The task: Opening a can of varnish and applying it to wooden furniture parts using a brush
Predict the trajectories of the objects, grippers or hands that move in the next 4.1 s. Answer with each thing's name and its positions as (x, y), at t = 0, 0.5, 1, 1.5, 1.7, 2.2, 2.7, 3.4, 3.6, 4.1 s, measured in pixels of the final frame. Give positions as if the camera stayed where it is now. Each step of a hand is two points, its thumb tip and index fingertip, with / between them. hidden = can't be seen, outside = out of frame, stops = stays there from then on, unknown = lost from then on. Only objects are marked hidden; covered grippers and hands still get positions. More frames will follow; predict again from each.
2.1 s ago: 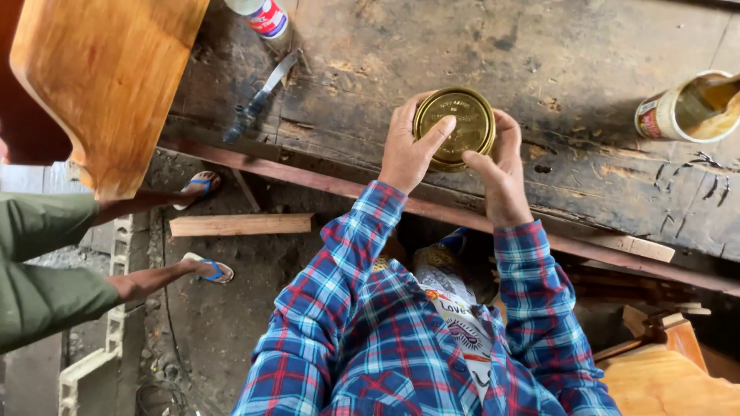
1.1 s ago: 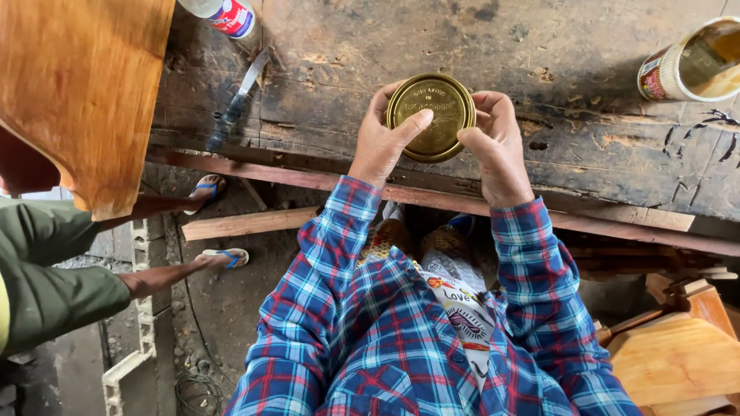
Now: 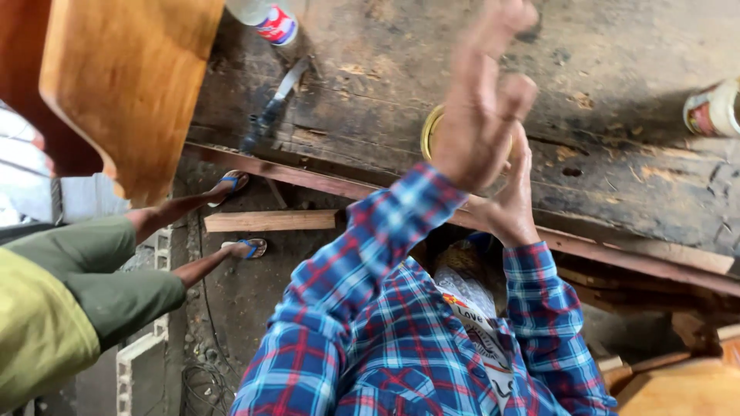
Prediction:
green and yellow varnish can with gold lid: (453, 139) (456, 134) (481, 149) (448, 146) (455, 150) (685, 225) outside outside stops
left hand: (525, 87)/(527, 14) (556, 113)/outside (524, 174)/(516, 68) (470, 190)/(498, 99) (482, 195)/(520, 109) outside outside outside outside (312, 75)/(232, 60)
right hand: (454, 188)/(514, 125) (427, 154)/(449, 116) (476, 121)/(458, 107) (490, 215)/(568, 171) (557, 235)/(637, 217) (667, 296)/(725, 295) (685, 358)/(720, 365) (676, 339)/(707, 341) (698, 330)/(736, 335) (629, 273)/(663, 267)

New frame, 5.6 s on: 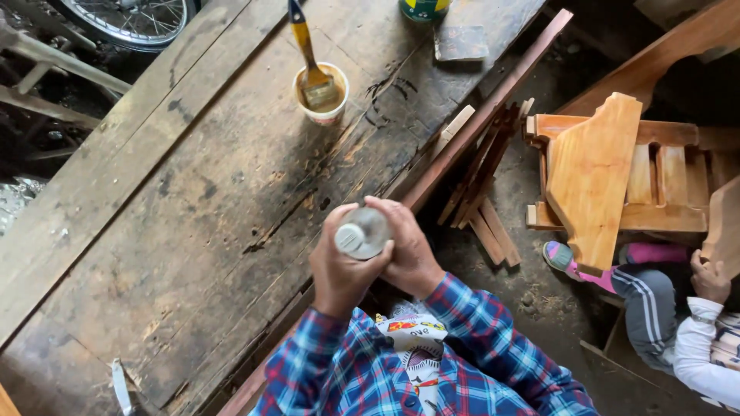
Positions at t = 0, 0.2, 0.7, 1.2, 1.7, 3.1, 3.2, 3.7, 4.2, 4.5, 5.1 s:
clear thinner bottle with red label: (362, 233) (412, 198) (513, 56) outside outside (474, 2) stops
plastic varnish cup with a paintbrush in it: (321, 92) (321, 92) (321, 92) (321, 92) (321, 92) (335, 80) (348, 74) (367, 65) (368, 65) (369, 64) (363, 68)
dark flat rectangular scraper: (460, 43) (460, 43) (460, 43) (460, 43) (460, 43) (460, 43) (460, 43) (460, 43) (451, 37) (456, 41) (451, 65)
left hand: (390, 244)/(351, 206) (444, 207)/(406, 162) (390, 159)/(370, 157) (349, 168)/(357, 181) (350, 159)/(358, 173) (355, 76)/(296, 38) (370, 73)/(315, 31) (392, 75)/(339, 20) (397, 72)/(342, 17) (395, 72)/(345, 20) (390, 77)/(340, 25)
right hand: (374, 255)/(367, 202) (409, 209)/(420, 166) (485, 69)/(515, 49) (467, 10)/outside (456, 3)/outside (465, 50)/outside (466, 48)/(497, 3) (472, 48)/(472, 29) (465, 50)/(463, 45) (474, 49)/(475, 45) (478, 69)/(478, 60)

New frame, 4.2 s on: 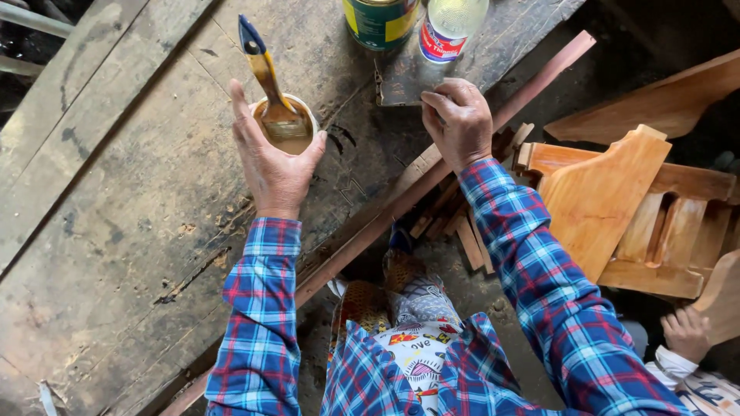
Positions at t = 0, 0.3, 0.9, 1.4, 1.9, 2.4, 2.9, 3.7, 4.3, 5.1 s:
dark flat rectangular scraper: (409, 80) (412, 91) (405, 116) (391, 119) stops
left hand: (325, 134)/(231, 82) (321, 134)/(232, 91) (319, 135)/(232, 91) (332, 134)/(237, 96) (322, 177)/(213, 155) outside/(430, 376) (358, 337)/(367, 300) outside/(538, 387) (444, 315)/(437, 291) (428, 316)/(420, 298)
right hand: (425, 101)/(421, 97) (432, 108)/(430, 106) (434, 133)/(433, 126) (413, 199)/(415, 184) (482, 300)/(491, 291) (402, 364)/(362, 333) outside/(364, 375) (495, 363)/(487, 332) (594, 363)/(568, 333) (690, 358)/(675, 344)

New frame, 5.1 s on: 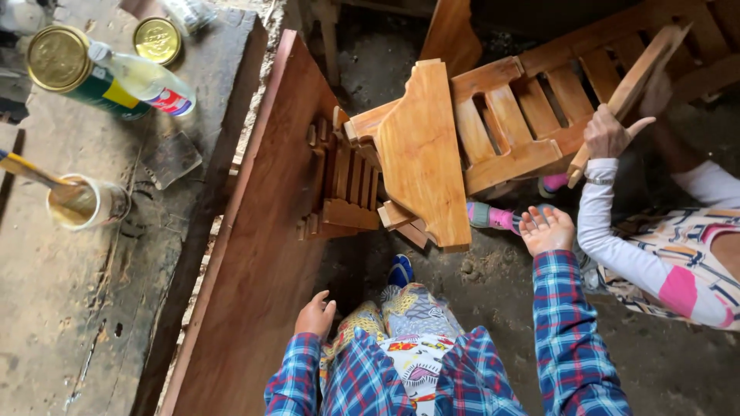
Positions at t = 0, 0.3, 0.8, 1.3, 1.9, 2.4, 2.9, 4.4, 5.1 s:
curved unvarnished wooden panel: (628, 95) (628, 95) (628, 95) (628, 95) (632, 136) (593, 168) (493, 199) (151, 382) (214, 350)
left hand: (333, 302)/(328, 292) (339, 311)/(333, 302) (343, 309)/(336, 300) (344, 315)/(338, 306) (343, 308)/(338, 300) (351, 300)/(344, 293) (350, 298)/(346, 288) outside outside
right hand: (554, 210)/(546, 207) (549, 208)/(544, 207) (579, 193)/(590, 188) (562, 220)/(571, 213) (588, 211)/(622, 204) (601, 195)/(637, 195) (492, 252)/(520, 236) outside (181, 348)/(189, 352)

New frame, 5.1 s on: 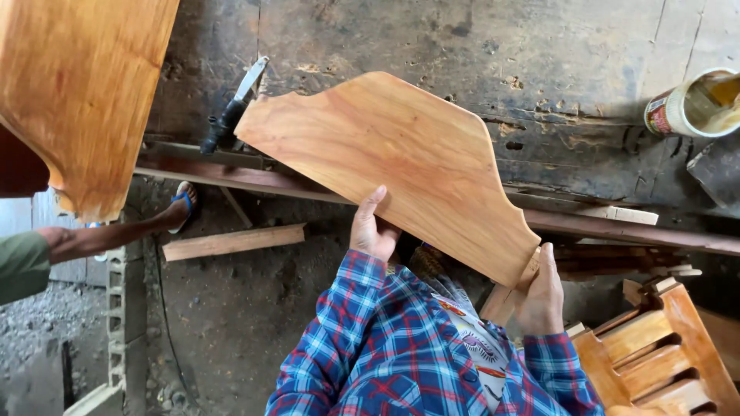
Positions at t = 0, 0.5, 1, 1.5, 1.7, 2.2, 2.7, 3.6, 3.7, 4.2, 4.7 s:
curved unvarnished wooden panel: (393, 162) (401, 162) (395, 155) (414, 115) (464, 101) (495, 120) (457, 141) (444, 120) (444, 123) (442, 117) (425, 136)
left hand: (385, 188)/(379, 184) (403, 189)/(397, 183) (407, 189)/(391, 181) (398, 171)/(364, 129) (383, 169)/(362, 135) (389, 218)/(402, 217) (408, 219)/(417, 224) (371, 215)/(378, 222) (370, 214)/(378, 221) (369, 216)/(368, 237) (361, 249)/(370, 260)
right hand: (545, 248)/(522, 241) (546, 242)/(553, 234) (481, 258)/(497, 215) (541, 237)/(538, 194) (557, 207)/(573, 148) (565, 204)/(568, 178) (438, 268)/(455, 245) (356, 174)/(341, 139) (373, 133)/(361, 101) (332, 186)/(322, 145) (489, 18)/outside

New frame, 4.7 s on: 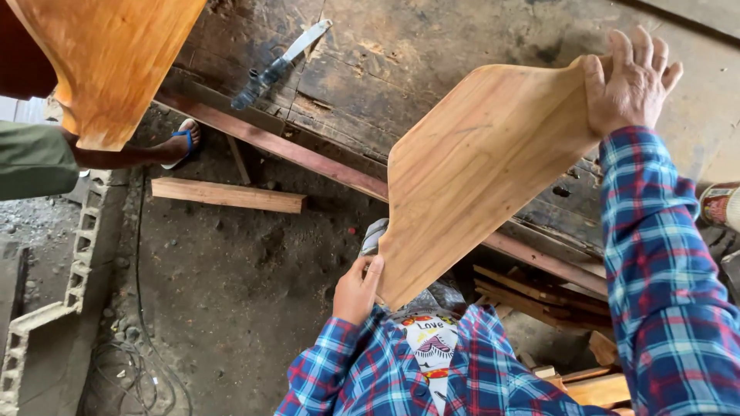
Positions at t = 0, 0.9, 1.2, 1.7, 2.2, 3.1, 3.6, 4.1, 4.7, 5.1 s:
curved unvarnished wooden panel: (480, 162) (461, 142) (458, 154) (471, 145) (461, 138) (452, 138) (458, 146) (453, 138) (464, 164) (464, 164)
left hand: (379, 259)/(383, 269) (310, 156)/(286, 126) (329, 140)/(304, 104) (345, 92)/(321, 58) (501, 175)/(501, 126) (600, 176)/(593, 127) (493, 102)/(499, 63) (569, 267)/(576, 223) (386, 199)/(413, 185) (194, 282)/(238, 169)
right hand: (588, 58)/(609, 35) (599, 167)/(626, 157) (585, 211)/(608, 197) (582, 221)/(614, 211) (588, 222)/(625, 212) (583, 234)/(617, 219) (584, 236)/(623, 221) (596, 255)/(623, 227) (411, 280)/(438, 217) (293, 202)/(293, 174)

